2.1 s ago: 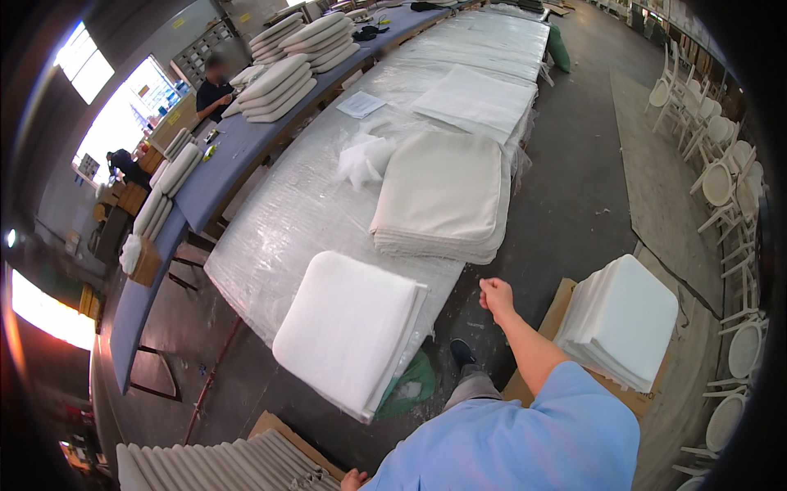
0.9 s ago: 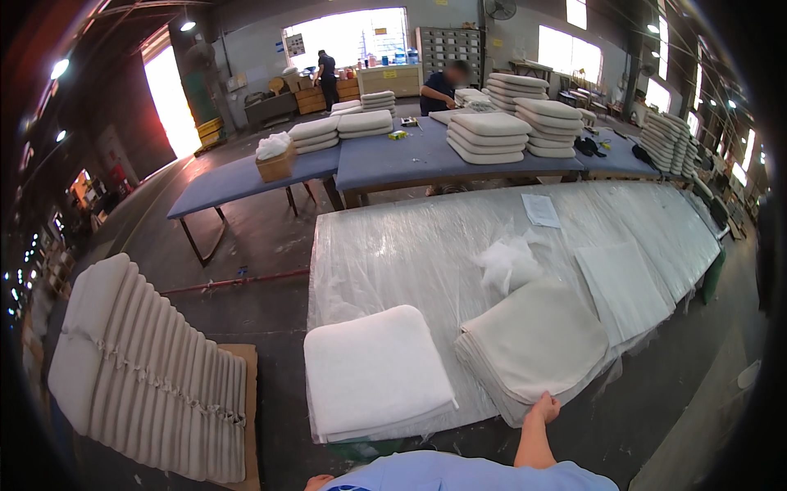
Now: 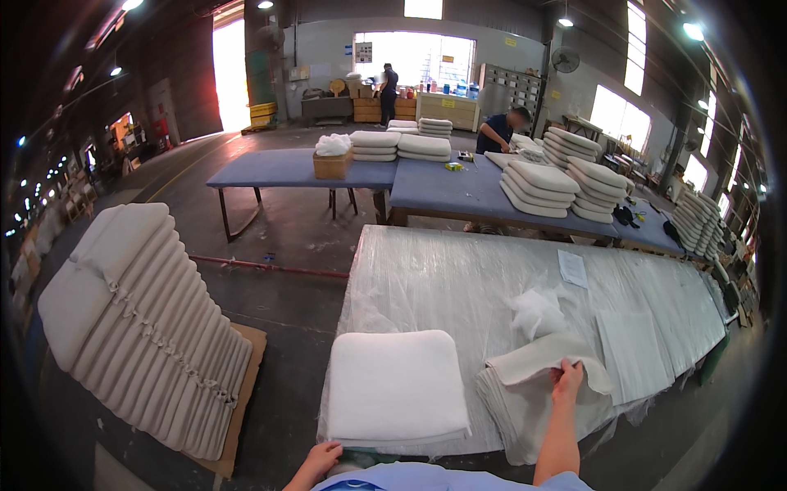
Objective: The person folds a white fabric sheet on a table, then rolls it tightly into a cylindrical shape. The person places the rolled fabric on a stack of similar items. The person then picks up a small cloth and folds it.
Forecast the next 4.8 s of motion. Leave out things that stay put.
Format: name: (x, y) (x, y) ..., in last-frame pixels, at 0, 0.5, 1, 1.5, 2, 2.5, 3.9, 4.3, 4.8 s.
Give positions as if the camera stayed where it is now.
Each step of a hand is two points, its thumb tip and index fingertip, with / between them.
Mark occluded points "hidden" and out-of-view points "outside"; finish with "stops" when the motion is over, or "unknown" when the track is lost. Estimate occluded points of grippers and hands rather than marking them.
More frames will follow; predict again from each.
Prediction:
off-white fabric cushion cover: (545, 357) (443, 327) (406, 379) (418, 365) (385, 383) (384, 387) (393, 397) (397, 366) (431, 371)
left hand: (345, 447)/(344, 444) (406, 375)/(388, 327) (323, 393)/(334, 383) (297, 385)/(304, 382) (358, 360)/(368, 371) (378, 390)/(379, 392) (364, 358)/(368, 359) (407, 377)/(409, 371) (391, 412)/(397, 403)
right hand: (564, 357)/(566, 352) (425, 325)/(433, 317) (408, 354)/(419, 342) (485, 283)/(489, 274) (342, 385)/(353, 370) (385, 390)/(387, 388) (411, 350)/(410, 355) (380, 369)/(377, 362) (374, 361)/(371, 355)

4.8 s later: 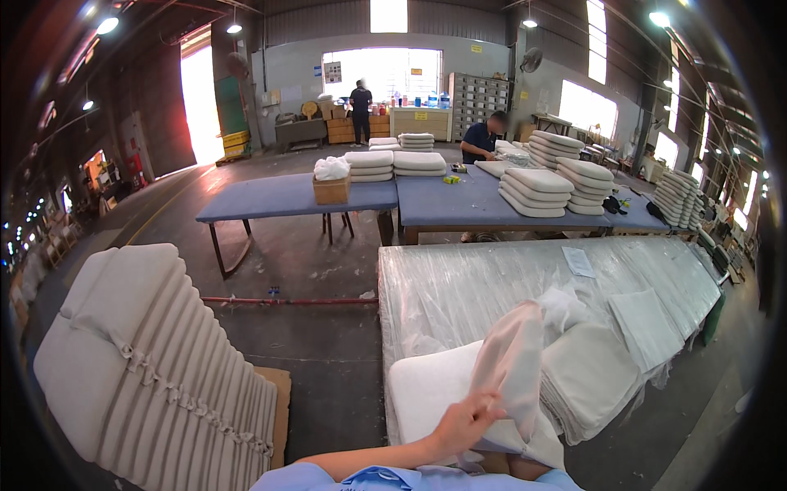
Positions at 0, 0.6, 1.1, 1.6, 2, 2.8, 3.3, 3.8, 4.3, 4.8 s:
off-white fabric cushion cover: (510, 374) (488, 400) (483, 428) (433, 421) (450, 373) (468, 381) (477, 370) (469, 387) (495, 387) (498, 406)
left hand: (505, 418)/(505, 409) (473, 409)/(473, 391) (454, 413)/(453, 391) (389, 386)/(387, 384) (376, 359)/(384, 363) (426, 412)/(434, 426) (406, 365)/(411, 359) (535, 438)/(554, 425) (472, 419)/(470, 376) (471, 408)/(479, 409)
right hand: (468, 379)/(461, 374) (466, 382)/(458, 378) (459, 418)/(453, 415) (470, 420)/(468, 421) (529, 321)/(523, 334) (529, 336)/(516, 333) (593, 368)/(579, 362) (484, 381)/(482, 366) (490, 374)/(489, 355) (473, 360)/(480, 342)

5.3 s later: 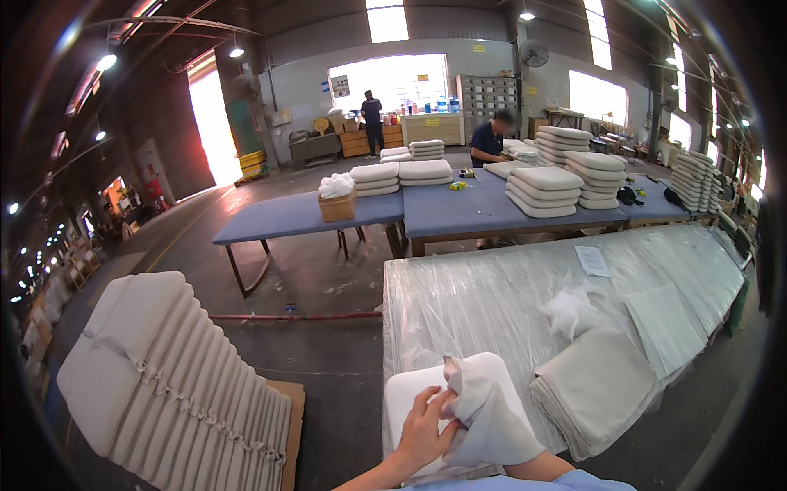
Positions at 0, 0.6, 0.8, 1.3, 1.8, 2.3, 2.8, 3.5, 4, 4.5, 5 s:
off-white fabric cushion cover: (483, 417) (503, 409) (497, 414) (503, 410) (491, 378) (462, 427) (474, 381) (458, 394) (468, 405) (463, 406) (460, 406)
left hand: (456, 421)/(449, 392) (437, 401)/(431, 387) (433, 398)/(433, 393) (477, 437)/(459, 399) (461, 405)/(474, 379) (383, 420)/(396, 424) (385, 374)/(411, 364) (474, 406)/(464, 371) (458, 427)/(436, 411) (424, 416)/(423, 412) (464, 425)/(442, 410)
right hand: (447, 397)/(447, 379) (474, 410)/(469, 389) (467, 417)/(462, 393) (476, 396)/(470, 376) (461, 371)/(460, 362) (530, 372)/(532, 372) (521, 339)/(529, 307) (477, 390)/(465, 375) (450, 411)/(443, 404) (453, 414)/(446, 403) (450, 408)/(445, 402)

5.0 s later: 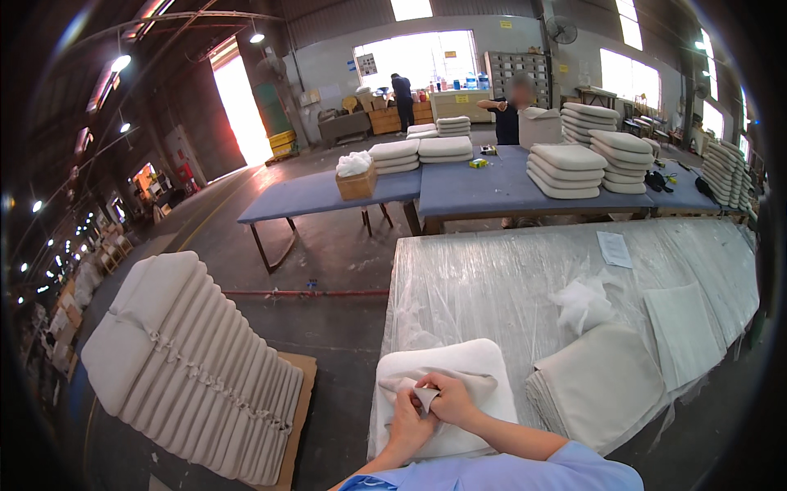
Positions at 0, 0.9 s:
left hand: (437, 413)/(418, 395) (420, 413)/(414, 414)
right hand: (425, 394)/(421, 387) (455, 398)/(442, 394)

